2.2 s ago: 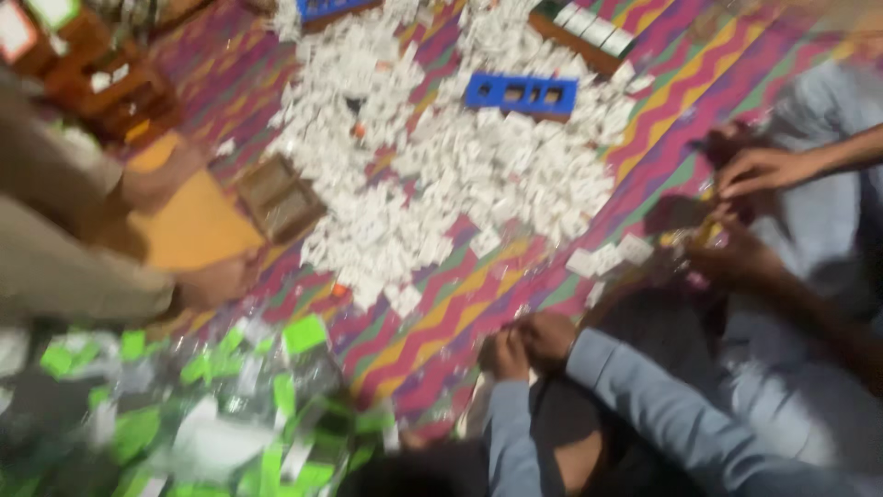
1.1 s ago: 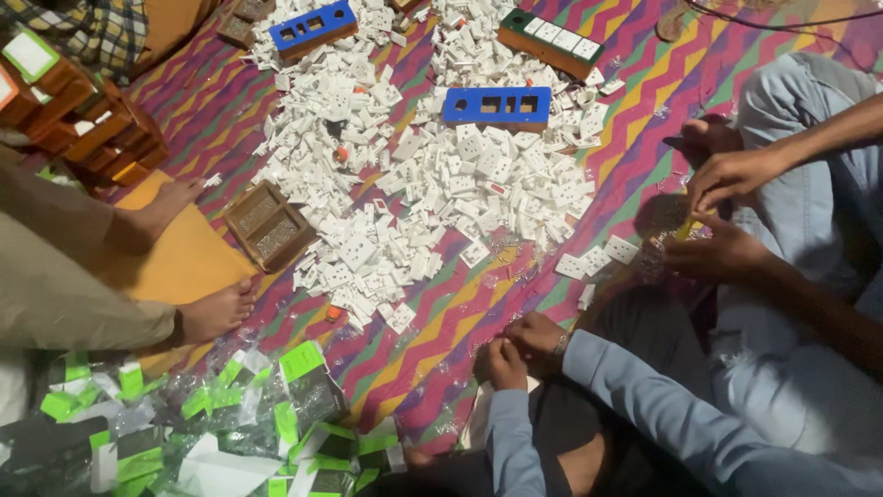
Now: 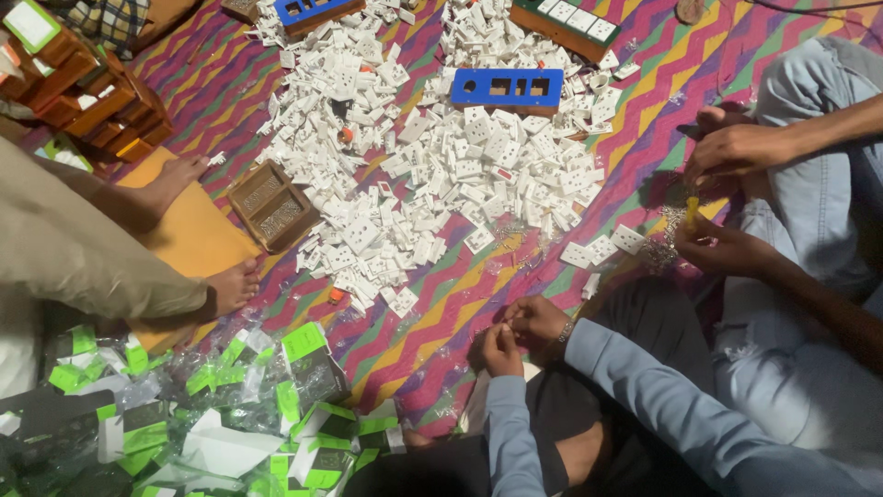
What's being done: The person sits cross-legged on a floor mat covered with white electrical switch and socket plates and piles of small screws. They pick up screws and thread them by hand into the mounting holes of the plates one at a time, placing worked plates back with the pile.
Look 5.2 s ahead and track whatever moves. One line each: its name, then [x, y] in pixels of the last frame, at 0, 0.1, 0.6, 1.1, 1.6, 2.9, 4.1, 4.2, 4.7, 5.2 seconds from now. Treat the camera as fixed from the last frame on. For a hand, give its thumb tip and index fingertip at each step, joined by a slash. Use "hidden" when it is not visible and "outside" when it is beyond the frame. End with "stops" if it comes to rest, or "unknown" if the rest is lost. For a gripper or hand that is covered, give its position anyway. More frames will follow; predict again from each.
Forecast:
left hand: [506, 321]/[507, 319] [505, 321]/[502, 318] [515, 324]/[514, 321] [512, 321]/[513, 321] [495, 333]/[493, 340] [512, 320]/[504, 309] [517, 335]/[518, 327] stops
right hand: [502, 320]/[499, 318] [502, 316]/[504, 321] [507, 318]/[516, 321] [503, 320]/[507, 319] [510, 315]/[520, 323] [505, 316]/[498, 312] [517, 333]/[514, 324] [517, 331]/[513, 322] [519, 329]/[518, 314] [516, 323]/[506, 316]

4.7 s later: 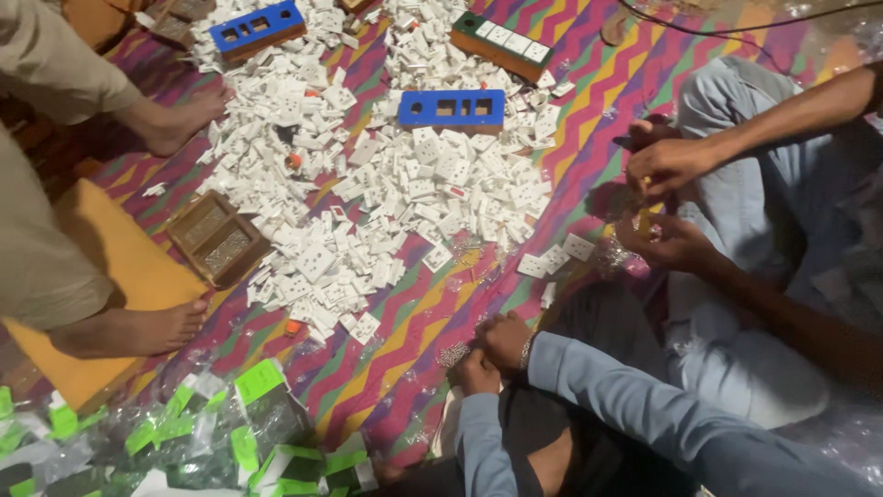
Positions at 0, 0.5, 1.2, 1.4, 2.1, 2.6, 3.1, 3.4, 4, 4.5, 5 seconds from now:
left hand: [486, 357]/[485, 346] [484, 354]/[482, 344] [482, 349]/[480, 344] [482, 345]/[480, 341] [469, 343]/[467, 339] [465, 344]/[468, 342] [468, 343]/[472, 342] [466, 344]/[466, 339] [461, 357]/[455, 358] [471, 360]/[464, 361] [473, 354]/[465, 352]
right hand: [483, 353]/[480, 338] [479, 347]/[469, 341] [474, 342]/[465, 338] [468, 340]/[470, 336] [469, 342]/[465, 340] [465, 347]/[466, 348] [466, 343]/[465, 341] [466, 346]/[468, 343] [472, 333]/[474, 326] [466, 316]/[460, 304] [443, 319]/[449, 317]

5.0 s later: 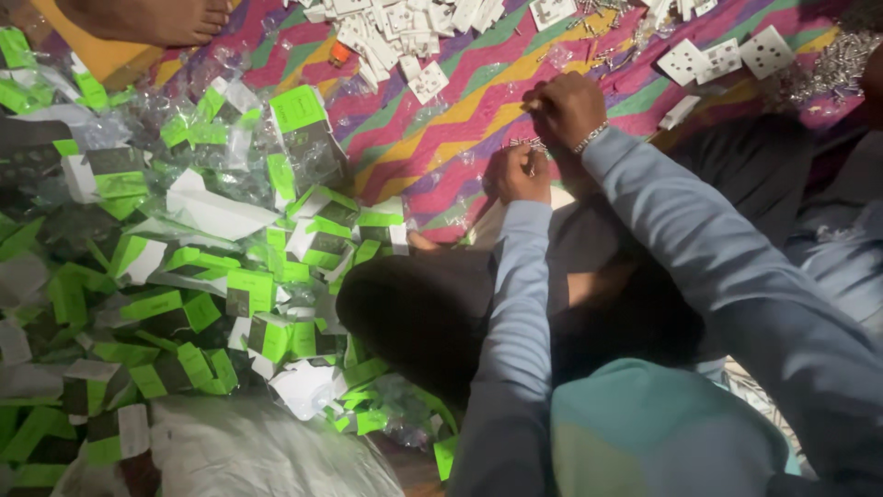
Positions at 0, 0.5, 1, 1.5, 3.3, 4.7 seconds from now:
small metal screw: [526, 108] [561, 140] [558, 137] [550, 134] hidden hidden
left hand: [539, 150]/[530, 146] [560, 145]/[559, 133] [558, 142]/[556, 138] [549, 126]/[550, 130] unknown
right hand: [524, 96]/[533, 95] [556, 138]/[557, 133] [552, 137]/[560, 136] [553, 130]/[549, 124] [547, 124]/[549, 114] [546, 139]/[545, 137]

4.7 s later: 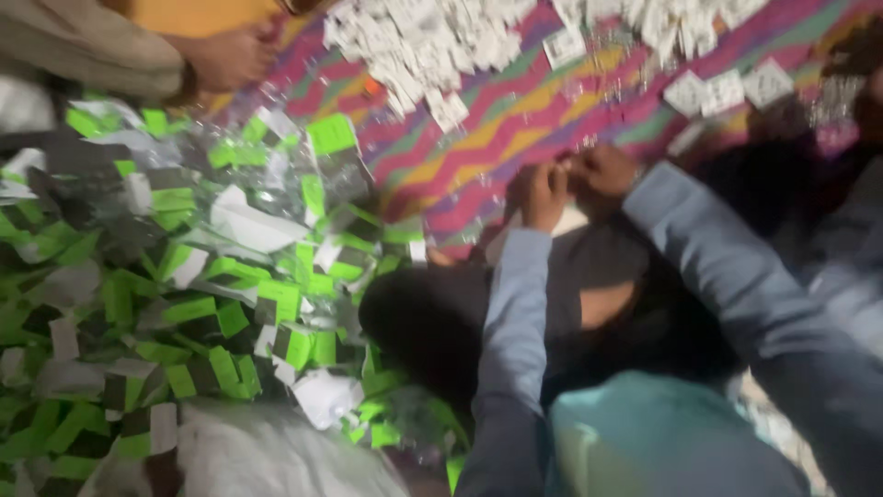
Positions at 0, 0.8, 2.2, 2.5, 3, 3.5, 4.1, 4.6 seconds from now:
left hand: [564, 161]/[560, 162] [563, 168]/[562, 167] [540, 173]/[539, 172] [535, 171]/[533, 170] [533, 163]/[531, 165] [530, 164]/[534, 173] [535, 165]/[533, 168] [535, 159]/[538, 179]
right hand: [558, 164]/[557, 163] [569, 147]/[582, 160] [541, 170]/[544, 170] [544, 171]/[541, 169] [542, 167]/[537, 164] [538, 168]/[540, 178] [543, 168]/[537, 164] [541, 178]/[541, 175]

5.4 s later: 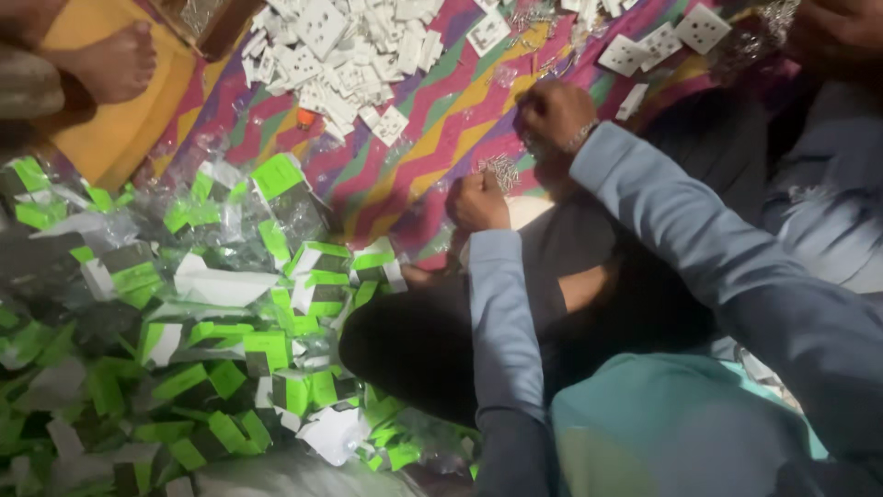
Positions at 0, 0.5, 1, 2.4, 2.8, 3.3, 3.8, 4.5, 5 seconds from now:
left hand: [491, 169]/[486, 180] [500, 159]/[494, 165] [519, 150]/[512, 144] [521, 150]/[519, 150] [521, 157]/[523, 158] [520, 154]/[521, 154] [516, 151]/[516, 153] [512, 146]/[513, 144] [503, 146]/[516, 148]
right hand: [520, 107]/[525, 98] [531, 67]/[531, 63] [515, 140]/[517, 140] [522, 158]/[520, 146] [526, 152]/[521, 142] [526, 141]/[521, 138] [512, 143]/[517, 145] [511, 146]/[507, 142] [507, 154]/[502, 152]

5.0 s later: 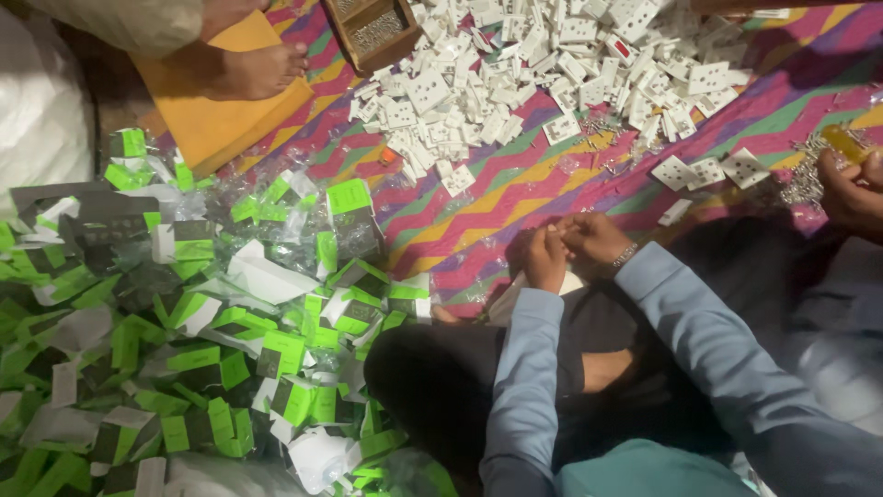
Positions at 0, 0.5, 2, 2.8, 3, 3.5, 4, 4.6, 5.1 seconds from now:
left hand: [553, 227]/[563, 232] [556, 228]/[557, 229] [542, 245]/[540, 246] [559, 233]/[555, 230] [553, 232]/[551, 229] [555, 228]/[552, 226] [550, 231]/[550, 229] [552, 231]/[550, 229] [557, 236]/[556, 234]
right hand: [557, 234]/[552, 231] [562, 232]/[558, 230] [600, 182]/[603, 175] [562, 215]/[560, 214] [555, 222]/[556, 225] [554, 223]/[550, 223] [554, 228]/[549, 230] [551, 236]/[550, 224] [563, 234]/[559, 231]

